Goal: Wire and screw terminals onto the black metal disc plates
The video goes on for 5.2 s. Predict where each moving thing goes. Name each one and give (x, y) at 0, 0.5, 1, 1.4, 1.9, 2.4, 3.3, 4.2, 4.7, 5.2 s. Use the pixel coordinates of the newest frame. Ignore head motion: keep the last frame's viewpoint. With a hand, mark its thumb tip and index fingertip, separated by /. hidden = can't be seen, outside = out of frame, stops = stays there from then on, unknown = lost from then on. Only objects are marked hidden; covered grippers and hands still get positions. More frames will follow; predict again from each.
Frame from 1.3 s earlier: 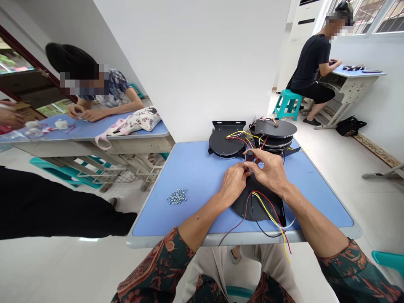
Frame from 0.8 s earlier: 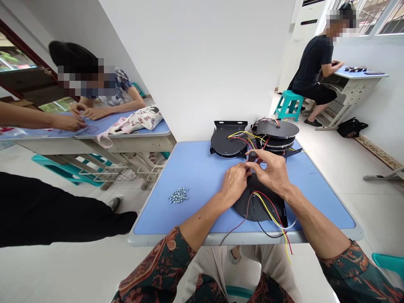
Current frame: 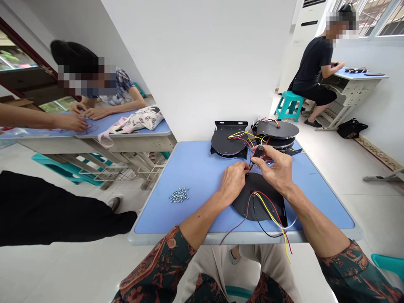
black-handled screwdriver: (257, 156) (261, 152) (264, 149) (270, 144) (290, 141) (282, 142) (278, 145) (277, 144) (277, 143) (263, 149)
left hand: (245, 170)/(249, 172) (240, 161)/(241, 163) (240, 163)/(242, 165) (235, 161)/(238, 163) (234, 163)/(238, 164) (244, 161)/(240, 164) (243, 162)/(240, 165) (243, 169)/(248, 168) stops
right hand: (252, 156)/(252, 151) (255, 152)/(256, 149) (259, 150)/(259, 145) (267, 145)/(268, 139) (294, 132)/(290, 131) (282, 137)/(280, 136) (277, 140)/(276, 138) (274, 139)/(275, 139) (273, 139)/(275, 138) (257, 149)/(261, 147)

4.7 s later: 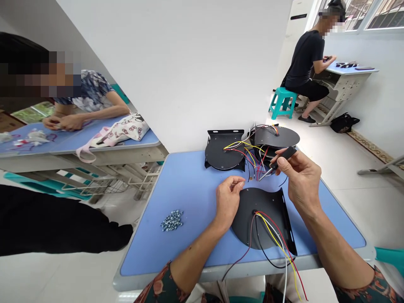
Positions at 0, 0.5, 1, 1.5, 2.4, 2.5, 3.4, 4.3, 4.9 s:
black-handled screwdriver: (280, 161) (264, 166) (262, 167) (261, 169) (258, 171) (258, 171) (255, 173) (253, 177) (254, 179)
left hand: (242, 183)/(245, 182) (242, 184)/(246, 182) (245, 188)/(251, 180) (243, 187)/(248, 177) (246, 188)/(253, 185) (245, 188)/(252, 186) (242, 188)/(251, 186) (248, 187)/(251, 190) (249, 187)/(250, 191)
right hand: (276, 157)/(277, 154) (258, 167)/(262, 163) (255, 169)/(261, 165) (254, 170)/(259, 166) (253, 173)/(255, 171) (252, 174)/(254, 171) (250, 175)/(251, 172) (254, 175)/(248, 170) (257, 177)/(243, 172)

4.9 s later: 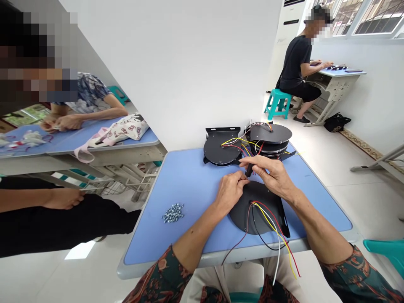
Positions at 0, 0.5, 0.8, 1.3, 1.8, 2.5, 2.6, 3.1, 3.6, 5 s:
right hand: (252, 166)/(239, 162) (249, 165)/(242, 160) (246, 167)/(248, 164) (244, 167)/(247, 167) (245, 168)/(246, 166) (246, 167)/(243, 162) (249, 166)/(240, 162) (244, 168)/(245, 162) (246, 168)/(244, 162) (245, 168)/(239, 167)

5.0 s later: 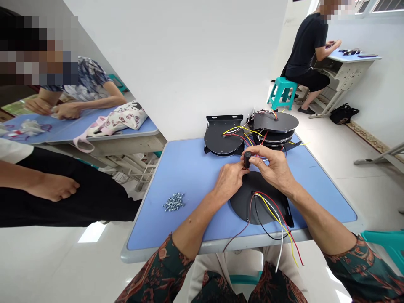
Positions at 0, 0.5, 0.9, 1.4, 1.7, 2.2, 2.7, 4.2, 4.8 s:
black-handled screwdriver: (247, 160) (248, 159) (248, 160) (250, 158) (274, 152) (266, 152) (269, 146) (279, 146) (271, 151)
left hand: (244, 170)/(249, 170) (248, 175)/(251, 168) (249, 180)/(250, 173) (250, 180)/(251, 172) (249, 181)/(249, 174) (248, 181)/(247, 171) (218, 174)/(220, 168) (249, 169)/(251, 163) (250, 171)/(253, 165)
right hand: (248, 157)/(242, 156) (249, 157)/(240, 150) (246, 159)/(244, 156) (243, 157)/(247, 155) (275, 144)/(280, 141) (265, 144)/(271, 145) (265, 142)/(271, 142) (281, 136)/(286, 138) (273, 141)/(278, 143)

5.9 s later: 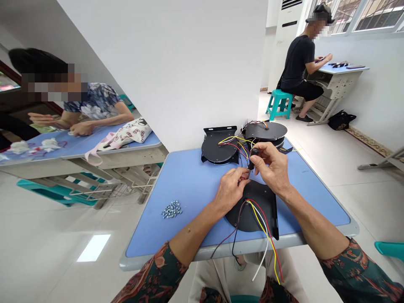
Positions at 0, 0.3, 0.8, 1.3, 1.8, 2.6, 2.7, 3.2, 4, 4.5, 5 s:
black-handled screwdriver: (252, 160) (254, 162) (261, 163) (259, 166) (261, 167) (275, 168) (276, 168) (278, 171) stops
left hand: (247, 179)/(250, 175) (255, 185)/(254, 183) (264, 189)/(263, 181) (262, 190)/(260, 185) (261, 190)/(261, 175) (259, 188)/(264, 169) (259, 187)/(265, 169) (260, 187)/(267, 170) (261, 188)/(270, 174) (261, 189)/(271, 176) (261, 190)/(271, 177)
right hand: (249, 155)/(253, 152) (248, 157)/(251, 154) (254, 157)/(258, 156) (253, 159)/(257, 158) (254, 158)/(258, 158) (276, 161)/(280, 157) (274, 162)/(278, 158) (277, 168)/(282, 161) (274, 172)/(274, 166) stops

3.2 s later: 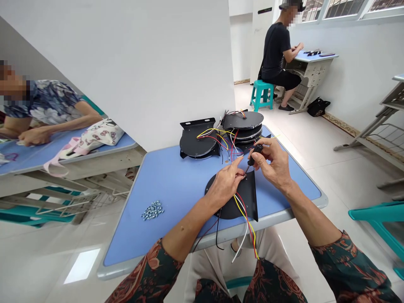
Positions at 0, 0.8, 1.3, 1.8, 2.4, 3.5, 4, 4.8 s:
left hand: (241, 176)/(246, 158) (242, 176)/(249, 161) (242, 177)/(251, 163) (242, 178)/(250, 164) (241, 177)/(249, 167) (243, 177)/(247, 176) (243, 177)/(248, 174) (243, 177)/(248, 173)
right hand: (251, 153)/(257, 147) (249, 158)/(249, 152) (249, 157)/(250, 151) (249, 158)/(250, 151) (252, 155)/(255, 148) (253, 151)/(257, 147) (252, 149)/(256, 147) (255, 146)/(261, 146)

